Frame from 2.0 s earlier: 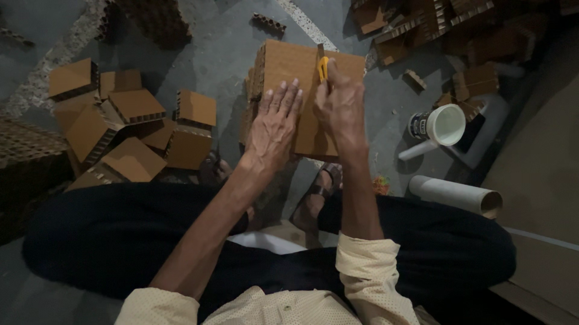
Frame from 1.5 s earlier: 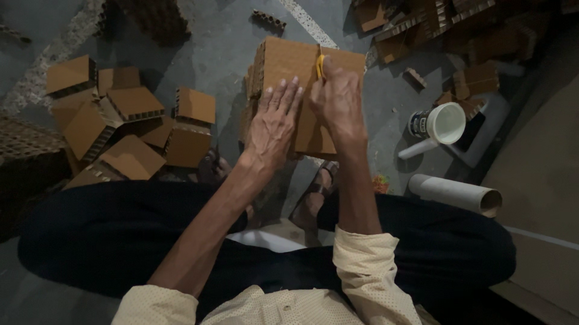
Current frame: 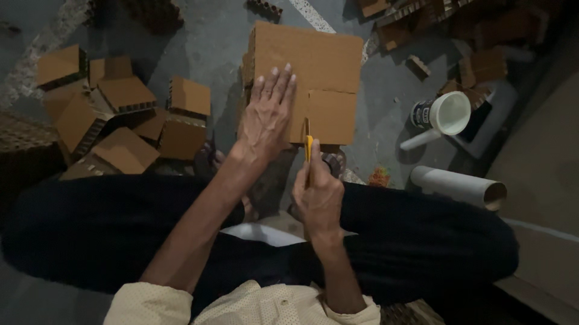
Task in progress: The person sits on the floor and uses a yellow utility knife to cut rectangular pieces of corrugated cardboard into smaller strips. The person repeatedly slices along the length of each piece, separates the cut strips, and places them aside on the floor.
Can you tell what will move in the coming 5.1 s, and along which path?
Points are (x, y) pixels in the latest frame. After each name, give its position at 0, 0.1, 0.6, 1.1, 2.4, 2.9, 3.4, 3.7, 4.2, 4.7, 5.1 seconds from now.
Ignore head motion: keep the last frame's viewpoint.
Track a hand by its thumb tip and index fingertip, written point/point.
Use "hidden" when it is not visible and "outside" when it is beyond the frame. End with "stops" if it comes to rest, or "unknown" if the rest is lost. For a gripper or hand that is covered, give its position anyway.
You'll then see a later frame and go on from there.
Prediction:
yellow utility knife: (308, 147) (309, 145) (307, 147) (306, 154) (335, 68) (332, 65) (331, 65) (333, 53) (331, 62) (327, 107) (325, 141)
left hand: (283, 132)/(291, 73) (284, 137)/(291, 74) (281, 127)/(289, 75) (284, 121)/(288, 73) (287, 130)/(303, 78) (291, 130)/(302, 78) (291, 124)/(302, 78) (293, 132)/(302, 79) (290, 130)/(302, 81) (293, 130)/(298, 81) (291, 133)/(296, 81)
right hand: (307, 164)/(318, 138) (307, 164)/(319, 138) (306, 166)/(316, 136) (301, 170)/(312, 145) (334, 83)/(346, 60) (332, 82)/(343, 58) (330, 80)/(341, 57) (333, 70)/(338, 50) (334, 76)/(336, 53) (329, 121)/(332, 99) (325, 157)/(332, 134)

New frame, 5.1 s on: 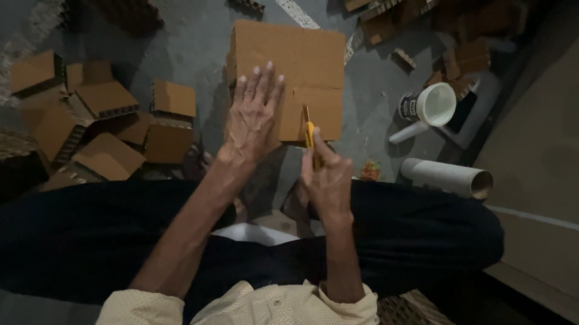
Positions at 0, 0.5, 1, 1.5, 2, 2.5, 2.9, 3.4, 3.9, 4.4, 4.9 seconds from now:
yellow utility knife: (309, 135) (311, 160) (330, 163) (315, 57) (313, 49) (311, 95) (309, 146) (311, 174) (353, 141) (367, 150) (353, 144)
honeycomb cardboard strip: (288, 115) (288, 115) (288, 115) (288, 115) (288, 115) (288, 115) (288, 115) (288, 115) (299, 108) (317, 122) (296, 133)
left hand: (277, 130)/(279, 77) (271, 131)/(280, 77) (276, 128)/(281, 77) (278, 128)/(282, 77) (276, 122)/(284, 76) (276, 120)/(283, 74) (283, 121)/(283, 73) (282, 123)/(286, 74) (291, 135)/(290, 92) (302, 159)/(302, 94) (300, 130)/(278, 122)
right hand: (311, 151)/(316, 128) (312, 176)/(317, 155) (326, 181)/(335, 156) (318, 71)/(327, 48) (318, 62)/(318, 45) (312, 107)/(313, 94) (310, 162)/(315, 141) (307, 181)/(321, 160) (342, 130)/(342, 135) (360, 136)/(349, 135) (335, 135)/(339, 132)

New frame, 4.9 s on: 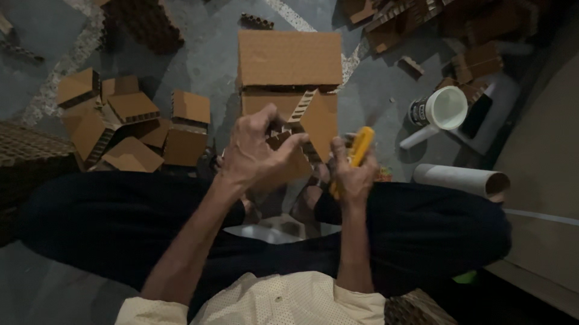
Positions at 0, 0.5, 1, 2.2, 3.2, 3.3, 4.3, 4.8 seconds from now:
yellow utility knife: (358, 151) (334, 157) (331, 161) (366, 141) (379, 140) (402, 136) (370, 118) (377, 130)
honeycomb cardboard strip: (300, 140) (302, 147) (294, 160) (72, 85) (148, 106) stops
honeycomb cardboard strip: (290, 58) (290, 58) (290, 58) (290, 58) (339, 66) (357, 73) (323, 107) (333, 120)
left hand: (304, 138)/(284, 130) (308, 154)/(297, 146) (298, 175)/(292, 171) (59, 96)/(5, 38) (329, 96)/(335, 25) (336, 112)/(351, 29) (319, 114)/(313, 94) (329, 134)/(332, 112)
right hand: (340, 142)/(345, 139) (306, 153)/(324, 137) (306, 158)/(321, 153) (343, 131)/(355, 115) (364, 131)/(373, 128) (378, 125)/(385, 121) (355, 114)/(354, 115) (367, 113)/(358, 115)

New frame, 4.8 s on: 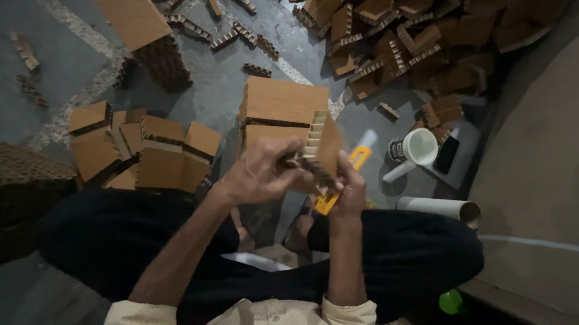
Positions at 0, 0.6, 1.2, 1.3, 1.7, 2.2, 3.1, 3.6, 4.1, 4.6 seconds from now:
yellow utility knife: (351, 169) (313, 179) (392, 184) (352, 199) (348, 171) (334, 164) (305, 169) (304, 167) (319, 134) (300, 110)
honeycomb cardboard strip: (312, 161) (296, 162) (283, 157) (275, 147) (95, 102) (132, 166) stops
honeycomb cardboard strip: (276, 135) (276, 135) (276, 135) (276, 135) (276, 135) (276, 135) (285, 151) stops
left hand: (307, 174)/(309, 155) (297, 166)/(291, 158) (275, 167)/(285, 136) (261, 160)/(271, 122) (89, 114)/(82, 55) (135, 98)/(125, 55) (275, 111)/(280, 96) (274, 180)/(277, 112) (266, 157)/(285, 116) (279, 180)/(283, 115)
right hand: (341, 154)/(334, 156) (305, 175)/(312, 161) (372, 172)/(366, 179) (351, 190)/(348, 191) (334, 167)/(347, 148) (320, 163)/(329, 152) (285, 175)/(313, 158) (285, 173)/(316, 154) (315, 145)/(329, 127) (303, 121)/(306, 103)

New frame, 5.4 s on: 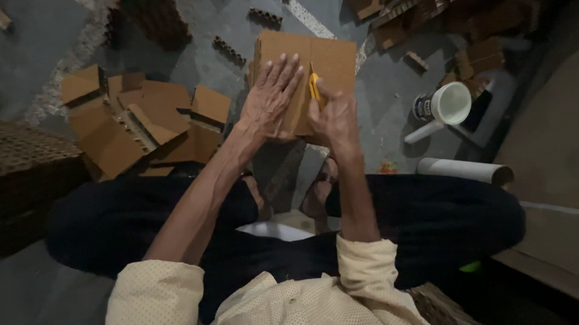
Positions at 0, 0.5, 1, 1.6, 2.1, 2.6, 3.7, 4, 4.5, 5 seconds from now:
yellow utility knife: (315, 88) (310, 139) (306, 148) (306, 151) (307, 152) (339, 138) (322, 72) stops
left hand: (285, 125)/(300, 64) (290, 143)/(295, 65) (290, 149)/(294, 66) (278, 115)/(297, 65) (278, 119)/(295, 65) (294, 148)/(306, 77) (300, 130)/(304, 80) (304, 134)/(306, 80) (307, 144)/(305, 81) (296, 125)/(308, 79)
right hand: (316, 101)/(318, 84) (310, 155)/(315, 131) (299, 165)/(309, 139) (302, 168)/(312, 139) (299, 168)/(313, 142) (331, 149)/(351, 122) (321, 85)/(329, 61) (322, 85)/(329, 63) stops

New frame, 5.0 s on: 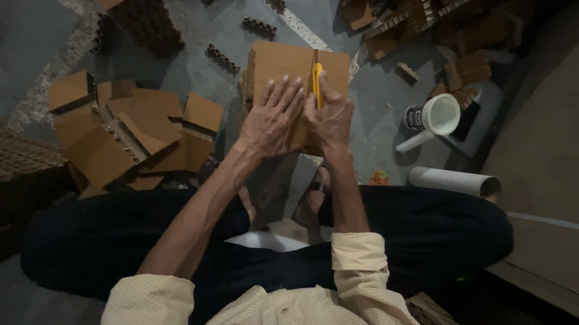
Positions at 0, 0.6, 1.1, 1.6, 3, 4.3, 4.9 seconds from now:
yellow utility knife: (318, 82) (317, 70) (319, 82) (319, 101) (316, 153) (346, 151) (319, 83)
left hand: (290, 132)/(303, 88) (297, 148)/(299, 88) (289, 139)/(298, 91) (285, 133)/(300, 90) (286, 133)/(297, 89) (293, 138)/(298, 91) (288, 137)/(299, 92)
right hand: (317, 97)/(324, 75) (321, 86)/(318, 70) (322, 98)/(322, 74) (324, 116)/(324, 93) (315, 167)/(319, 141) (341, 165)/(357, 140) (319, 96)/(330, 71)

